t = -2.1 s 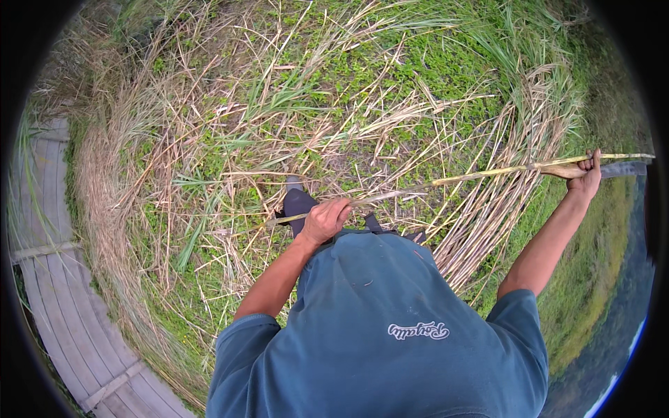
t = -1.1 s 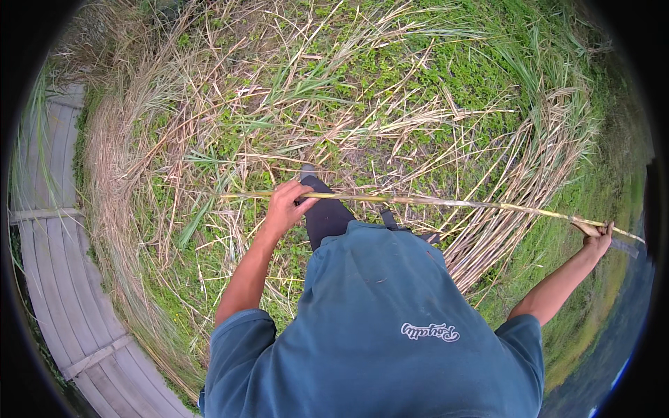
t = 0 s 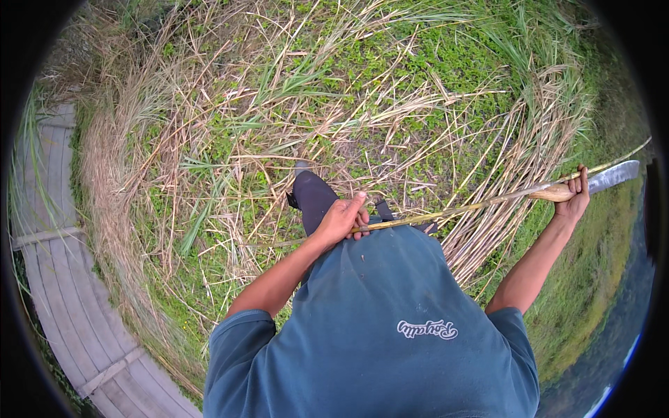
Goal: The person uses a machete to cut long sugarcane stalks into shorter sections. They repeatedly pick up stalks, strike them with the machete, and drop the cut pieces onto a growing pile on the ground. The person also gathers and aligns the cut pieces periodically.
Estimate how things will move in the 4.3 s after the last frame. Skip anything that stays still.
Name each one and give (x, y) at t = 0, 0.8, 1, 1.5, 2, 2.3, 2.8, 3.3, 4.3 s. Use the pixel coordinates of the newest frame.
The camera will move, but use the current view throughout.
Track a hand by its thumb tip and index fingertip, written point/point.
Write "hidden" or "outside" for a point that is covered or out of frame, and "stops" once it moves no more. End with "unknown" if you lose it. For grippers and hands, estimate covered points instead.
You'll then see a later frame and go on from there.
machete: (594, 183) (565, 179) (544, 199) (522, 214) (510, 203) (491, 223) (391, 290) (314, 326) (314, 304)
thin yellow-green cane stalk: (450, 212) (422, 152) (375, 131) (329, 138) (310, 138) (343, 116) (343, 116) (343, 116) hidden
long pale tan cane stalk: hidden hidden hidden hidden hidden hidden (446, 209) (446, 209) (409, 252)
left hand: (365, 197)/(368, 218) (300, 216)/(289, 228) (287, 216)/(281, 231) (263, 228)/(257, 241) (237, 218)/(232, 219) (252, 209)/(248, 212) (315, 173)/(312, 176) (394, 170)/(389, 170) (443, 219)/(444, 215)
right hand: (586, 171)/(581, 165) (556, 169)/(547, 163) (533, 193)/(525, 188) (511, 211)/(503, 210) (500, 202)/(491, 204) (482, 225)/(475, 230) (353, 327)/(352, 330) (305, 327)/(299, 329) (315, 297)/(308, 293)

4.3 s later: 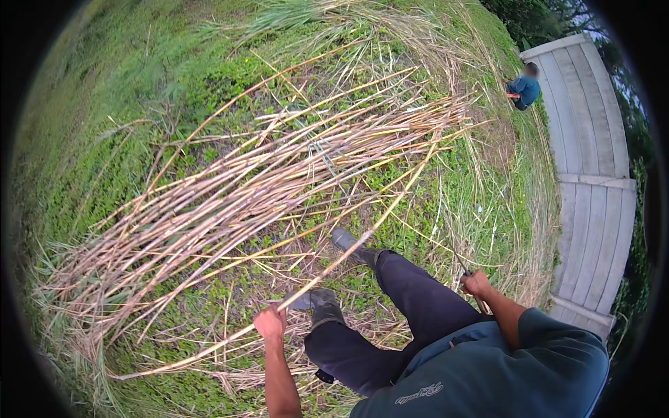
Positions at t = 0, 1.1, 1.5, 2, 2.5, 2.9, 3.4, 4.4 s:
machete: (465, 270) (377, 203) (195, 358) outside hidden outside outside hidden
long pale tan cane stalk: (329, 270) hidden hidden hidden hidden hidden hidden outside
right hand: (462, 279)/(465, 287) (374, 195)/(380, 205) (239, 355)/(245, 352) outside unknown

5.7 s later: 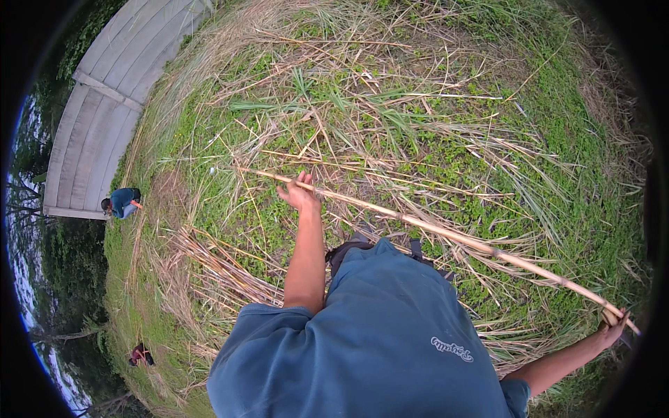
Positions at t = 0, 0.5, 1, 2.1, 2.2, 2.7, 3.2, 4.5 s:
machete: (621, 330) (628, 318) (551, 231) (527, 230) (497, 232) (458, 235) (593, 249) (548, 225)
long pale tan cane stalk: (439, 230) (460, 247) (499, 235) (487, 243) (485, 246) (494, 240) (509, 218) (451, 226)
left hand: (288, 181)/(284, 183) (337, 201)/(332, 197) (434, 242)/(421, 237) (432, 259)/(427, 254) (434, 258)/(429, 252) (430, 257)/(422, 254) (414, 252)/(406, 251) (355, 209)/(341, 220)

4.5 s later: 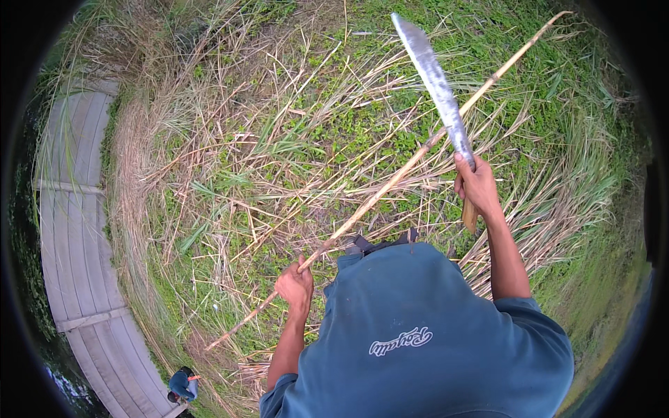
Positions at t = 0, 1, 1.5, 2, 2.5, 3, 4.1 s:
machete: (447, 110) (420, 148) (487, 123) (381, 155) (433, 197) (403, 231) (417, 334)
long pale tan cane stalk: (382, 193) (369, 221) (359, 229) (328, 228) (294, 199) (290, 192) (329, 157)
bunch of dry cane leaves: (429, 172) (429, 172) (429, 172) (429, 172) (429, 172) (429, 172) (400, 189)
left hand: (301, 259)/(301, 275) (331, 230)/(329, 247) (281, 276)/(273, 283) (295, 262)/(287, 267) (250, 247)/(244, 253) (236, 224)/(230, 227) (374, 203)/(368, 197)
right hand: (459, 153)/(458, 166) (434, 188)/(435, 198) (469, 146)/(468, 150) (367, 176)/(370, 180) (416, 223)/(420, 228) (404, 245)/(410, 241) (404, 341)/(402, 346)

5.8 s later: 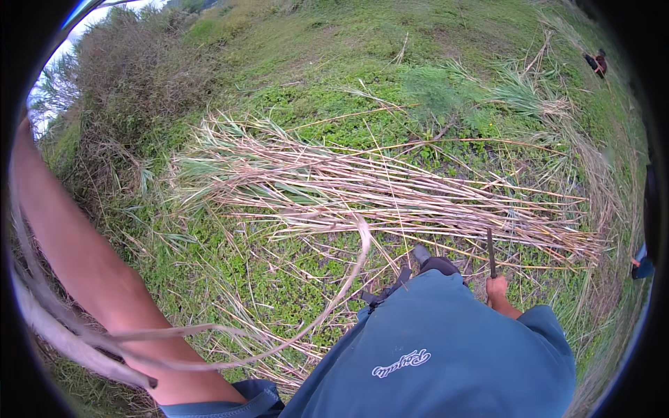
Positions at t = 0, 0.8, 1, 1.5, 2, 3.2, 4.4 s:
machete: (492, 263) (499, 334) (497, 336) (481, 341) (509, 297) hidden hidden
golden yellow cane stalk: hidden (439, 241) (439, 241) (440, 246) (454, 211) outside outside
cane stalk with dry pale sheath: hidden (419, 228) (419, 228) (440, 238) (419, 207) hidden hidden
right hand: (489, 279)/(494, 281) (497, 345)/(500, 351) (493, 347)/(497, 353) (475, 352)/(475, 359) (495, 291)/(487, 300) unknown

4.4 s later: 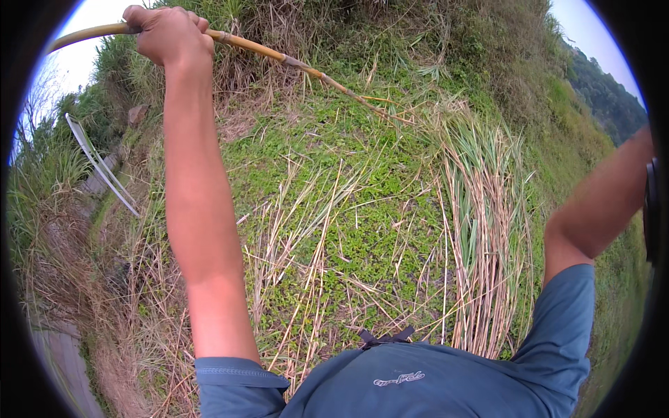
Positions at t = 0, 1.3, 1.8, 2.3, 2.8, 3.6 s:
machete: hidden (337, 223) (338, 225) (344, 205) (368, 199) (415, 213)
golden yellow cane stalk: (251, 46) (300, 310) (322, 337) (325, 331) (321, 321) (369, 308)
left hand: (133, 11)/(162, 17) (280, 350)/(284, 355) (299, 392)/(302, 388) (307, 400)/(309, 402) (340, 336)/(326, 325) (365, 308)/(379, 316)
right hand: (545, 44)/(545, 43) (327, 259)/(335, 258) (324, 281)/(333, 280) (329, 243)/(339, 242) (346, 237)/(352, 235) (389, 261)/(384, 246)

